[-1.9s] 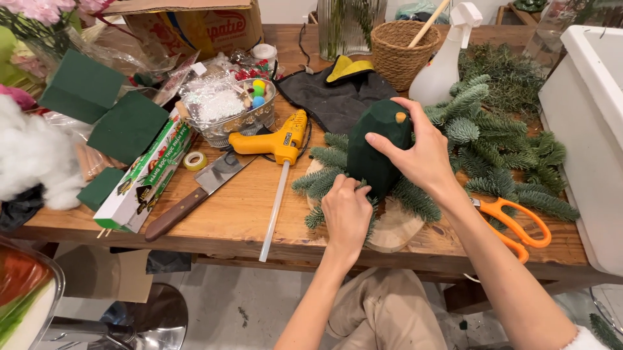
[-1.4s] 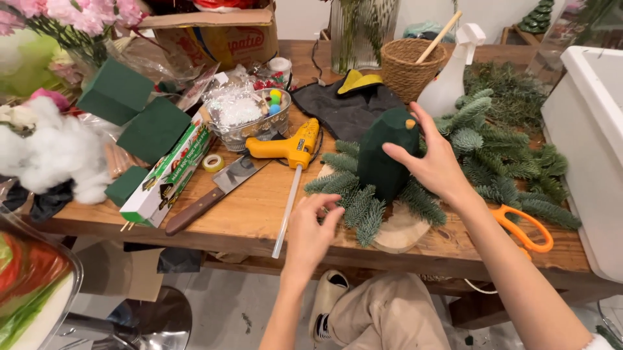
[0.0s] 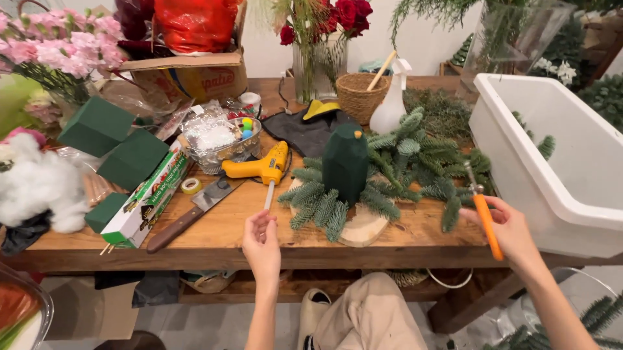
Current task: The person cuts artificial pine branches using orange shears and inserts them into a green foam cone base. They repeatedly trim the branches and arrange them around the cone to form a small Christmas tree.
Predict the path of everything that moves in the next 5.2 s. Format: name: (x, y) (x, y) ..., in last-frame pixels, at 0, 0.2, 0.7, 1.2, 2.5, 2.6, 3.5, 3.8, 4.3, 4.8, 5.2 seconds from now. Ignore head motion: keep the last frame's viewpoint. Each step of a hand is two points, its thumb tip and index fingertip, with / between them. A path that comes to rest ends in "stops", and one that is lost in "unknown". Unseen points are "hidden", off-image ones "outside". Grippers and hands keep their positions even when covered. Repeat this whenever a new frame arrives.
orange-handled shears: (483, 211) (499, 236) outside outside outside outside outside outside outside outside outside
bushy pine branch: (521, 340) (521, 340) (521, 340) (521, 340) (540, 334) (538, 333) (568, 325) (549, 309) (550, 309) (539, 341) (535, 333)
short pine tip sprig: hidden hidden hidden hidden (525, 302) (523, 301) (557, 285) (535, 274) (535, 274) (521, 313) (519, 308)
left hand: (271, 222)/(269, 213) (288, 223)/(288, 216) outside outside (537, 326)/(516, 325) (535, 325)/(516, 324) (566, 311)/(545, 310) (540, 294)/(524, 287) (541, 297)/(522, 286) (528, 331)/(518, 328) (533, 330)/(520, 329)
right hand: (462, 211)/(470, 200) (477, 237)/(481, 220) outside outside outside outside outside outside outside outside outside

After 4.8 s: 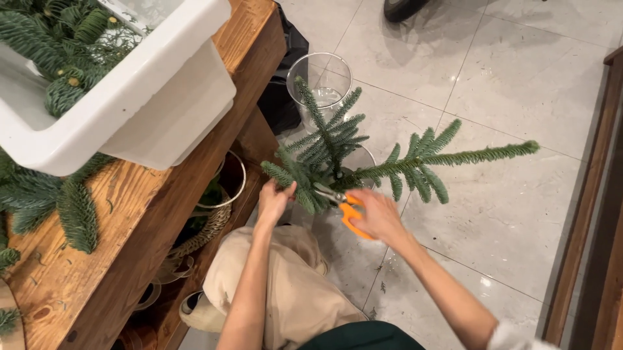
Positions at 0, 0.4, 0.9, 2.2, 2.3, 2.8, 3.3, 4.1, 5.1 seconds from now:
orange-handled shears: (349, 209) (335, 184) (331, 179) outside outside outside outside outside (18, 257)
short pine tip sprig: (277, 174) (271, 176) (285, 169) outside outside outside outside outside outside
left hand: (291, 185)/(287, 185) (291, 182)/(287, 188) (298, 177)/(293, 183) outside outside outside outside outside outside
right hand: (348, 221)/(345, 197) (336, 199)/(325, 177) (338, 188)/(324, 174) outside outside outside outside (31, 9)/outside (30, 274)/(26, 238)

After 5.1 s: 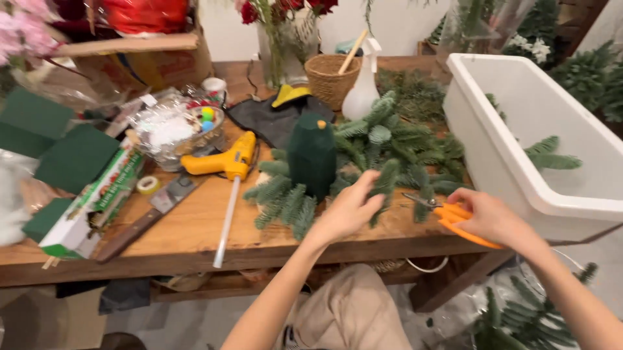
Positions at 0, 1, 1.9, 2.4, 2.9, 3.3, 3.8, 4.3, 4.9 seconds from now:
orange-handled shears: (452, 216) (445, 202) stops
short pine tip sprig: (386, 185) (337, 210) (330, 201) (333, 202) (331, 199) (328, 194) (335, 202) stops
left hand: (382, 196)/(383, 180) (270, 145)/(273, 143) (318, 164)/(291, 127) (319, 161)/(294, 128) (318, 159)/(293, 127) (318, 160)/(294, 126) (282, 150)/(272, 130) (249, 156)/(256, 168) (284, 243)/(271, 224)
right hand: (444, 224)/(448, 209) (348, 224)/(349, 205) (329, 212)/(338, 196) (332, 206)/(339, 204) (328, 203)/(337, 204) (324, 197)/(331, 199) (340, 204)/(346, 189) (378, 206)/(385, 203) (379, 168)/(376, 171)

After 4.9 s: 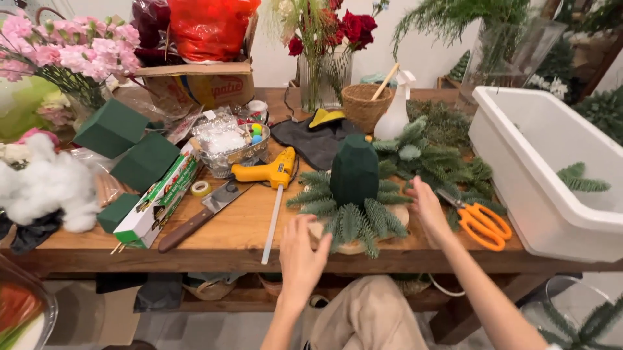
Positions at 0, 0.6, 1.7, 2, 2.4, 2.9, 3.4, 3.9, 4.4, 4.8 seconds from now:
orange-handled shears: (474, 218) (474, 218) (474, 218) (474, 218) (474, 218) (474, 218) (469, 215) (485, 207) (499, 210) (502, 228)
blue-green pine branch cluster: (407, 142) (407, 142) (407, 142) (407, 142) (407, 142) (407, 142) (430, 127) (446, 108) (508, 151) (519, 134)
left hand: (329, 237)/(317, 220) (345, 229)/(350, 214) (354, 216)/(354, 205) (354, 211)/(355, 203) (352, 206)/(355, 201) (352, 206)/(352, 202) (428, 141)/(415, 117) (439, 106)/(433, 103) (501, 161)/(486, 146) (577, 205)/(574, 182)
right hand: (416, 177)/(410, 182) (365, 222)/(373, 198) (383, 163)/(392, 145) (357, 166)/(364, 139) (354, 166)/(363, 140) (356, 174)/(370, 142) (475, 228)/(486, 206) (485, 217)/(500, 192) (496, 197)/(500, 188) (503, 207)/(502, 216)

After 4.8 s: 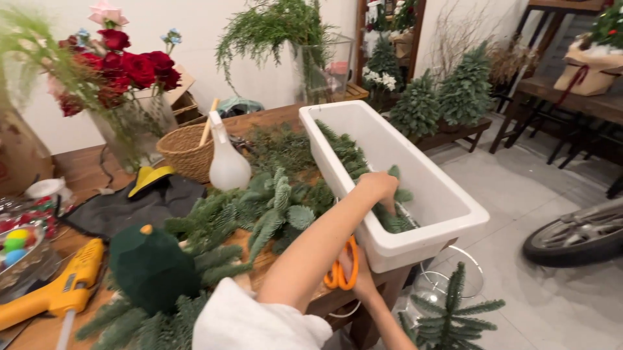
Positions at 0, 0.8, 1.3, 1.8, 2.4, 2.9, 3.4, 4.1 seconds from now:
orange-handled shears: (343, 264) (405, 202) (399, 180) (387, 177) (388, 183) (393, 178) (404, 181) (405, 181)
multi-pronged pine branch: (394, 192) (351, 135) (350, 137) (355, 146) (357, 152) (342, 154) (343, 155) (349, 156)
left hand: (396, 217)/(391, 192) (337, 132)/(329, 130) (339, 137)/(328, 132) (346, 143)/(337, 139) (356, 150)/(343, 146) (344, 145)/(334, 137) (343, 147)/(327, 143) (346, 150)/(325, 145)
right hand: (334, 246)/(336, 256) (385, 178)/(374, 197) (382, 154)/(376, 180) (378, 141)/(367, 181) (376, 188)/(375, 190) (377, 184)/(385, 186) (383, 197)/(393, 173) (383, 191)/(403, 182)

